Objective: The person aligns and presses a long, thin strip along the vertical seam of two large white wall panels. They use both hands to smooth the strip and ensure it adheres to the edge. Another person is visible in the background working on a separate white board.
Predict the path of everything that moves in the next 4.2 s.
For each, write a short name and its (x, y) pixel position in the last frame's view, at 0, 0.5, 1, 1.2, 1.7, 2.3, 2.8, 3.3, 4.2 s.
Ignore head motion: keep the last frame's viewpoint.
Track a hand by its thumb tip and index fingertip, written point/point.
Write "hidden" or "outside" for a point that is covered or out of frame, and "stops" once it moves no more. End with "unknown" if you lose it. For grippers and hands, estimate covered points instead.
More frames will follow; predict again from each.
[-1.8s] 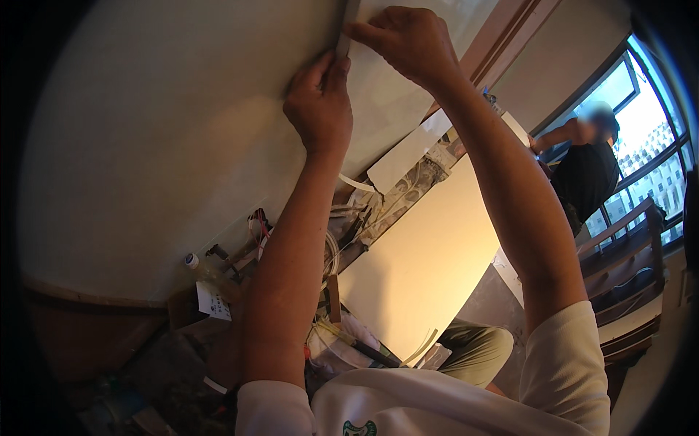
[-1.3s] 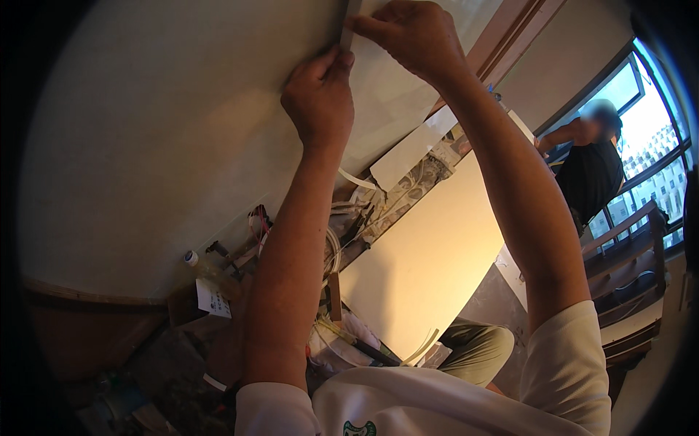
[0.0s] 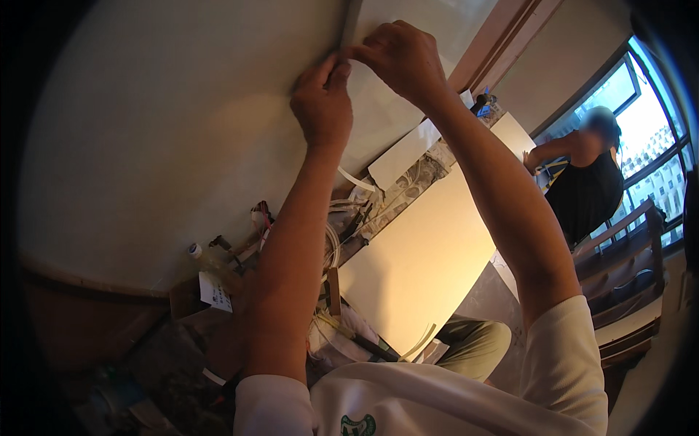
long thin white edging strip: (347, 175) (344, 165) (344, 165) (345, 166) (344, 167) (347, 173) (347, 179) (338, 76) (305, 163)
left hand: (345, 65)/(337, 59) (340, 75)/(332, 70) (342, 73)/(331, 68) (343, 74)/(332, 70) (343, 74)/(332, 68) (342, 74)/(334, 68) (339, 89)/(327, 80) (339, 88)/(326, 81) (343, 87)/(334, 79)

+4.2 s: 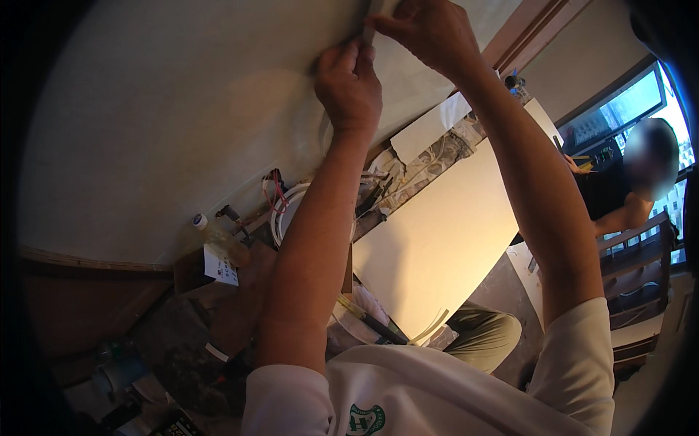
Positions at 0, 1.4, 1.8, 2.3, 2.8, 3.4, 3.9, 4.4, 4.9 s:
long thin white edging strip: (324, 129) (367, 43) (367, 44) (372, 43) (359, 71) (344, 126) (337, 119) (333, 121) (337, 130)
left hand: (371, 49)/(362, 41) (366, 63)/(355, 54) (369, 63)/(361, 55) (368, 63)/(359, 53) (360, 83)/(344, 73) (349, 66)/(337, 59) (337, 57)/(327, 54) (333, 54)/(318, 51) (342, 75)/(328, 67)
right hand: (380, 22)/(408, 22) (376, 20)/(407, 31) (374, 27)/(407, 31) (372, 54)/(401, 29) (465, 204)/(482, 175) (472, 258)/(479, 252) (470, 239)/(477, 232) (476, 236)/(482, 230) (481, 238)/(487, 234)

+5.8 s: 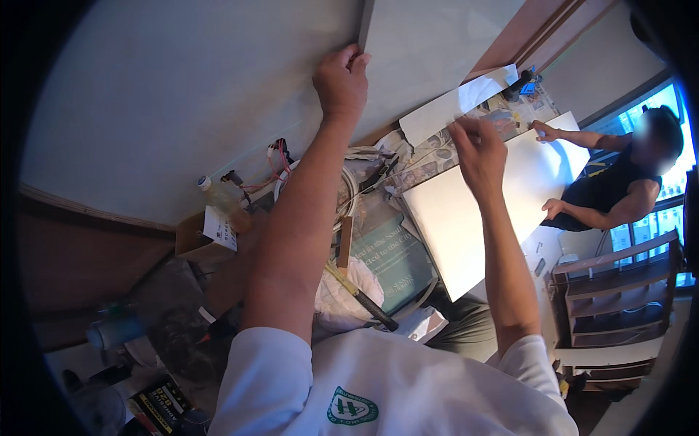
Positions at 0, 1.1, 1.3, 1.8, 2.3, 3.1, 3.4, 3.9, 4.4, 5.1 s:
long thin white edging strip: (363, 41) (366, 63) (362, 62) (360, 60) (357, 59) (350, 75) (346, 106) (324, 102) (322, 107) (327, 107)
left hand: (366, 56)/(357, 50) (367, 75)/(353, 65) (365, 72)/(354, 64) (361, 69)/(352, 63) (358, 69)/(350, 64) (347, 82)/(350, 60) (344, 83)/(347, 63) (327, 129)/(320, 129) (328, 129)/(321, 125) (335, 128)/(332, 119)
right hand: (452, 126)/(459, 120) outside (411, 104)/(413, 92) (469, 270)/(474, 264) (483, 281)/(487, 277) (461, 245)/(465, 238) (456, 242)/(463, 236) (466, 241)/(469, 237) (465, 246)/(470, 242) (464, 240)/(468, 236)

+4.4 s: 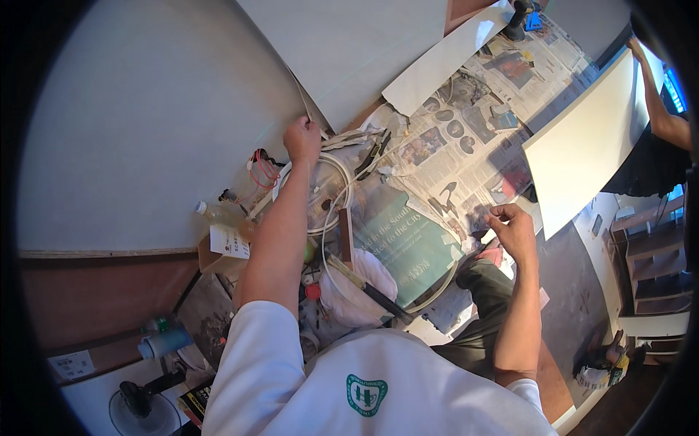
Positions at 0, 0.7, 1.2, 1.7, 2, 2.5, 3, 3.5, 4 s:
long thin white edging strip: (304, 102) (309, 101) (310, 102) (311, 103) (310, 107) (313, 111) (313, 114) (311, 109) (308, 105)
left hand: (315, 122)/(310, 120) (323, 119)/(318, 111) (323, 120)/(318, 112) (328, 123)/(322, 118) (331, 131)/(326, 126) (333, 130)/(328, 127) (334, 132)/(328, 131) (332, 127)/(326, 125) (328, 124)/(319, 122)

